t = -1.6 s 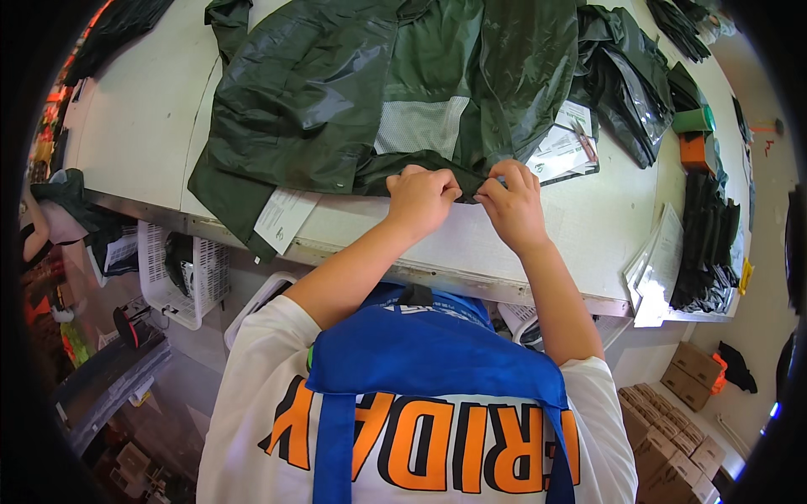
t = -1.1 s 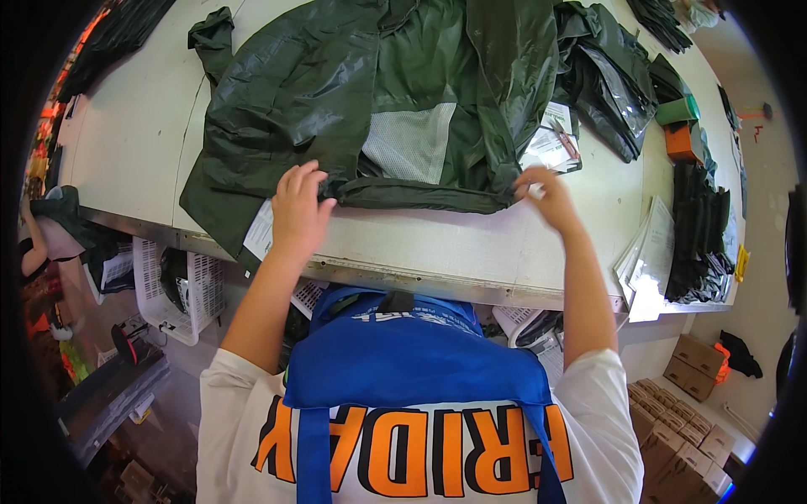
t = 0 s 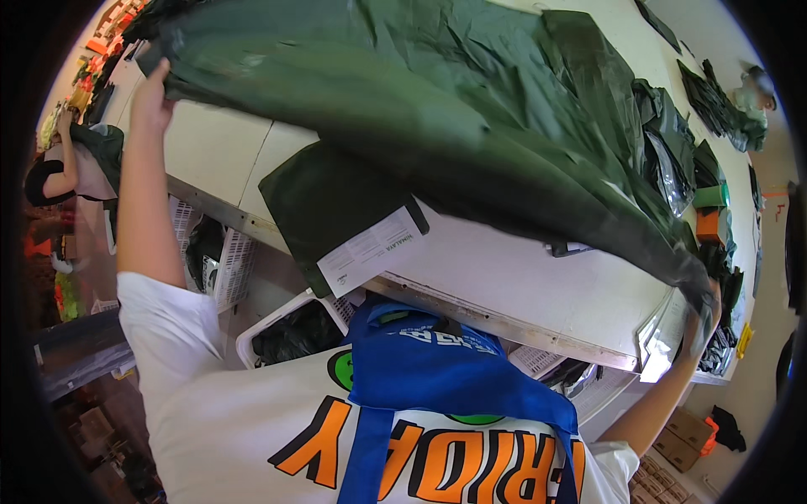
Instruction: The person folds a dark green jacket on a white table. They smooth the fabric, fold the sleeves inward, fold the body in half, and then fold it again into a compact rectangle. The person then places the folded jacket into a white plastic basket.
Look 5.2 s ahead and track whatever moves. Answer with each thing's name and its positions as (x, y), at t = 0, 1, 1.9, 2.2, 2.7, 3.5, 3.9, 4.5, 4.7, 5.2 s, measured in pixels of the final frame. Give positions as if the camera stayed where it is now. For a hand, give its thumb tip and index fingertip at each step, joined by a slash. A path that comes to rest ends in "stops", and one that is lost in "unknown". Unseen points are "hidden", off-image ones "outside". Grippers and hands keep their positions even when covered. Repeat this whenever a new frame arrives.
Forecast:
dark green jacket: (441, 120) (439, 188) (500, 177) (498, 169) (505, 195) (504, 192) (508, 191) (515, 182) (515, 184) (529, 192)
small thread snips: (531, 302) (536, 364) (464, 243) (477, 226) (502, 249) (481, 282) (492, 278) (517, 266) (505, 257) (525, 284)
left hand: (173, 60)/(179, 61) (256, 178)/(260, 153) (376, 207)/(364, 183) (399, 267)/(404, 236) (430, 248)/(439, 224) (433, 271)/(424, 266) (436, 266)/(425, 261) (417, 267)/(430, 231) (422, 253)/(431, 228) (383, 162)/(380, 134)
right hand: (690, 295)/(694, 286) (569, 360)/(575, 350) (470, 246)/(457, 234) (464, 233)/(476, 216) (486, 252)/(479, 255) (471, 300)/(482, 270) (473, 301)/(483, 270) (487, 278)/(498, 263) (452, 295)/(476, 244) (489, 296)/(510, 261)

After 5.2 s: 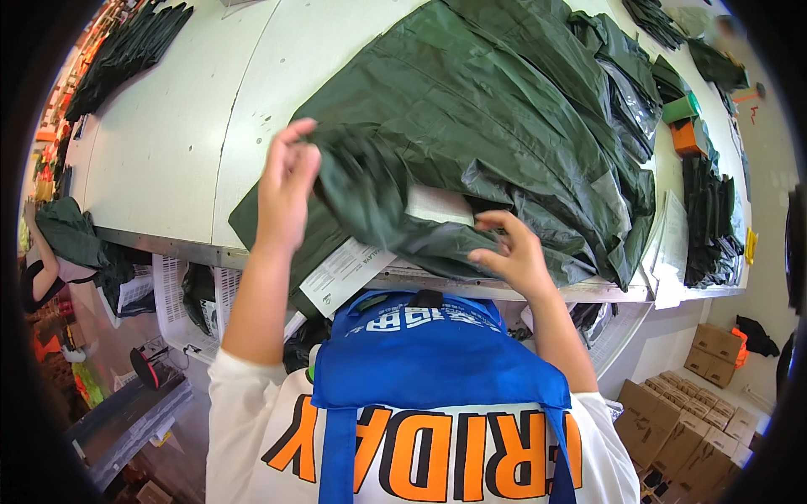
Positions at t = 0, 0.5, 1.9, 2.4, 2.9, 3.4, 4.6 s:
dark green jacket: (479, 145) (484, 150) (437, 149) (413, 144) (415, 150) (403, 167) (407, 176)
small thread snips: (499, 241) (547, 263) (580, 129) (569, 159) (551, 204) (573, 218) (551, 246)
left hand: (319, 159)/(312, 133) (318, 128)/(309, 122) (360, 154)/(343, 130) (437, 113)/(402, 76) (461, 198)/(456, 113) (453, 232)/(468, 203) (457, 256)/(461, 227)
right hand: (471, 263)/(483, 221) (547, 275)/(547, 264) (574, 129)/(568, 121) (487, 216)/(464, 191) (522, 200)/(521, 180) (549, 213)/(541, 228) (522, 268)/(526, 228)

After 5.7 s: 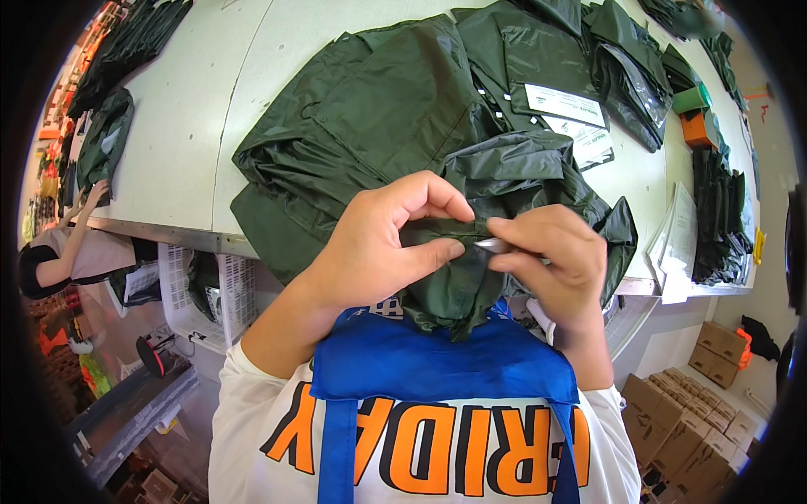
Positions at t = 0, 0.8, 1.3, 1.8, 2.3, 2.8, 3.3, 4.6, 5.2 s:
dark green jacket: (403, 151) (412, 141) (412, 138) (410, 138) (400, 128) (417, 136) (407, 119) (427, 149) (372, 137)
small thread snips: (502, 246) (511, 237) (538, 240) (529, 232) (535, 223) (554, 184) (554, 172) (695, 115) (358, 68)
left hand: (454, 254)/(460, 215) (455, 248)/(451, 205) (441, 238)/(449, 221) (433, 244)/(430, 244) (460, 232)/(451, 181) (421, 164)/(439, 133) (464, 162)/(461, 176) (364, 133)/(342, 132) (376, 117)/(376, 110)
right hand: (496, 257)/(498, 215) (502, 257)/(513, 224) (500, 244)/(513, 228) (519, 258)/(534, 210) (492, 245)/(503, 204) (504, 197)/(509, 185) (507, 194)/(507, 161) (696, 95)/(691, 95) (367, 100)/(345, 76)

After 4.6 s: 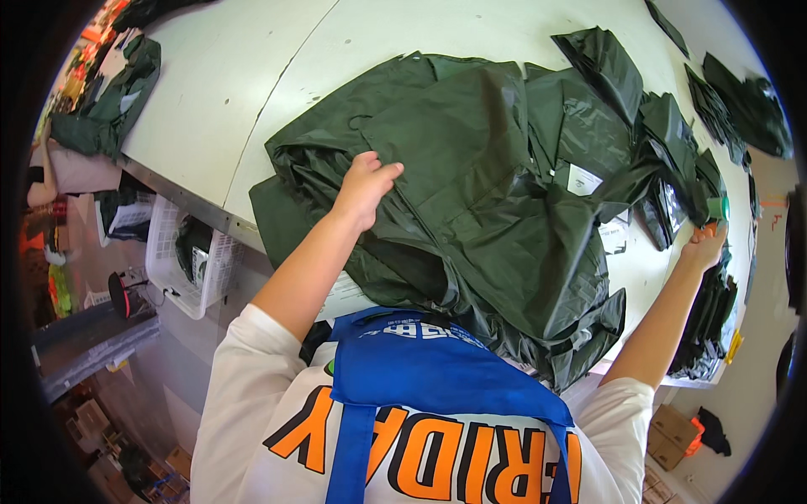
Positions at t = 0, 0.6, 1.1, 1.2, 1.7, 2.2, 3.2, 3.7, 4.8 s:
dark green jacket: (460, 202) (417, 182) (431, 182) (429, 182) (451, 191) (486, 174) (468, 195) (388, 181) (382, 189)
small thread snips: (709, 229) (424, 105) (537, 101) (586, 97) (661, 109) (683, 137) (516, 191) (383, 240) (386, 243)
left hand: (406, 169)/(381, 156) (425, 162)/(427, 154) (310, 153)/(316, 141) (268, 158)/(274, 141) (440, 162)/(448, 142) (440, 140)/(432, 128) (326, 219)/(320, 192) (351, 224)/(343, 202) (325, 206)/(321, 201)
right hand: (716, 212)/(711, 210) (426, 145)/(406, 107) (519, 132)/(514, 107) (565, 119)/(557, 97) (647, 109)/(641, 102) (677, 147)/(669, 132) (690, 163)/(683, 134) (374, 257)/(366, 234) (375, 262)/(377, 249)

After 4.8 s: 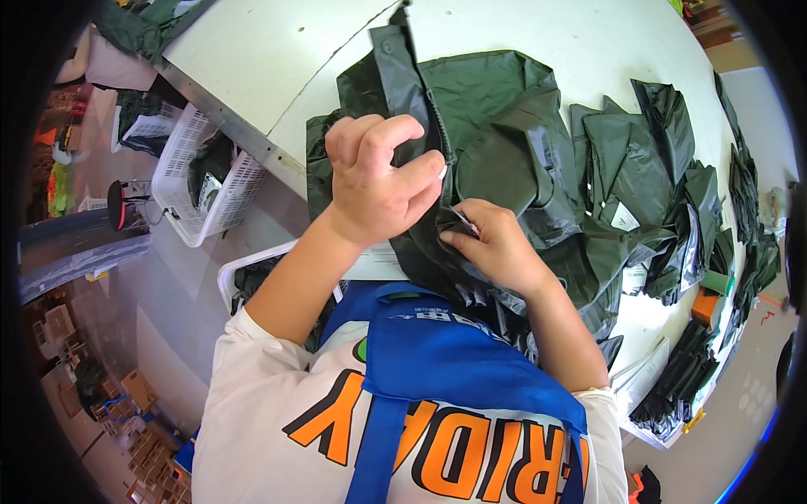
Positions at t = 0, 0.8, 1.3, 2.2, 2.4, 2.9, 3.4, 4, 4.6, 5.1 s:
dark green jacket: (485, 170) (495, 183) (506, 195) (544, 205) (560, 216) (561, 240) (576, 250) (529, 218) (525, 221) (520, 208)
small thread snips: (464, 223) (483, 246) (575, 206) (557, 214) (554, 217) (640, 320) (655, 330) stops
left hand: (425, 165)/(427, 160) (425, 121)/(428, 118) (494, 206)/(503, 204) (513, 222)/(520, 220) (515, 256)/(528, 229) (476, 99)/(472, 89) outside outside outside (468, 5)/(465, 4)
right hand: (447, 238)/(452, 226) (468, 264)/(472, 246) (531, 215)/(552, 186) (535, 207)/(570, 199) (544, 215)/(569, 202) (630, 294)/(642, 305) (653, 346)/(657, 341) (606, 340)/(614, 331) (533, 385)/(532, 387) (551, 255)/(554, 256)

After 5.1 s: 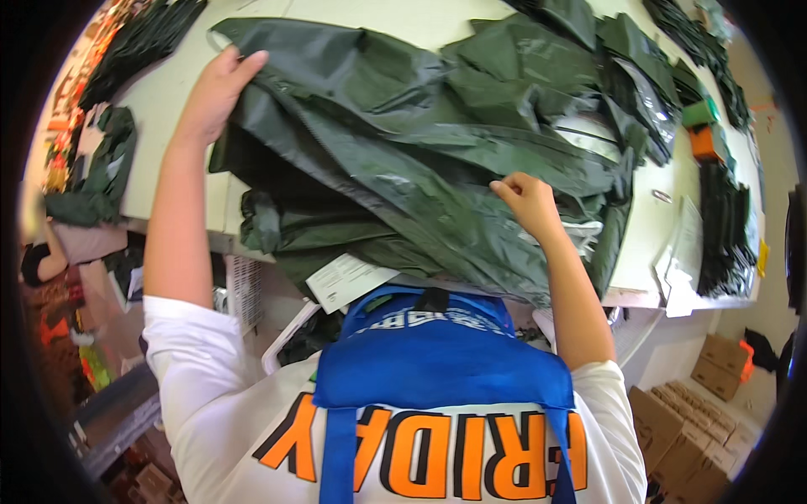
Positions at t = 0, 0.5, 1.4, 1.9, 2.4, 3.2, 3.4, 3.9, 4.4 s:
dark green jacket: (422, 164) (412, 149) (372, 146) (381, 148) (429, 170) (443, 141) (428, 134) (428, 135) (436, 166)
left hand: (265, 51)/(271, 49) (305, 34)/(291, 46) (230, 75)/(244, 44) (263, 64)/(273, 30) (343, 57)/(330, 12) unknown
right hand: (497, 186)/(504, 186) (336, 76)/(340, 86) (364, 171)/(363, 164) (376, 162)/(377, 173) (355, 125)/(359, 139) (526, 195)/(519, 194) (483, 180)/(486, 188) (521, 180)/(525, 186) (591, 250)/(594, 263)

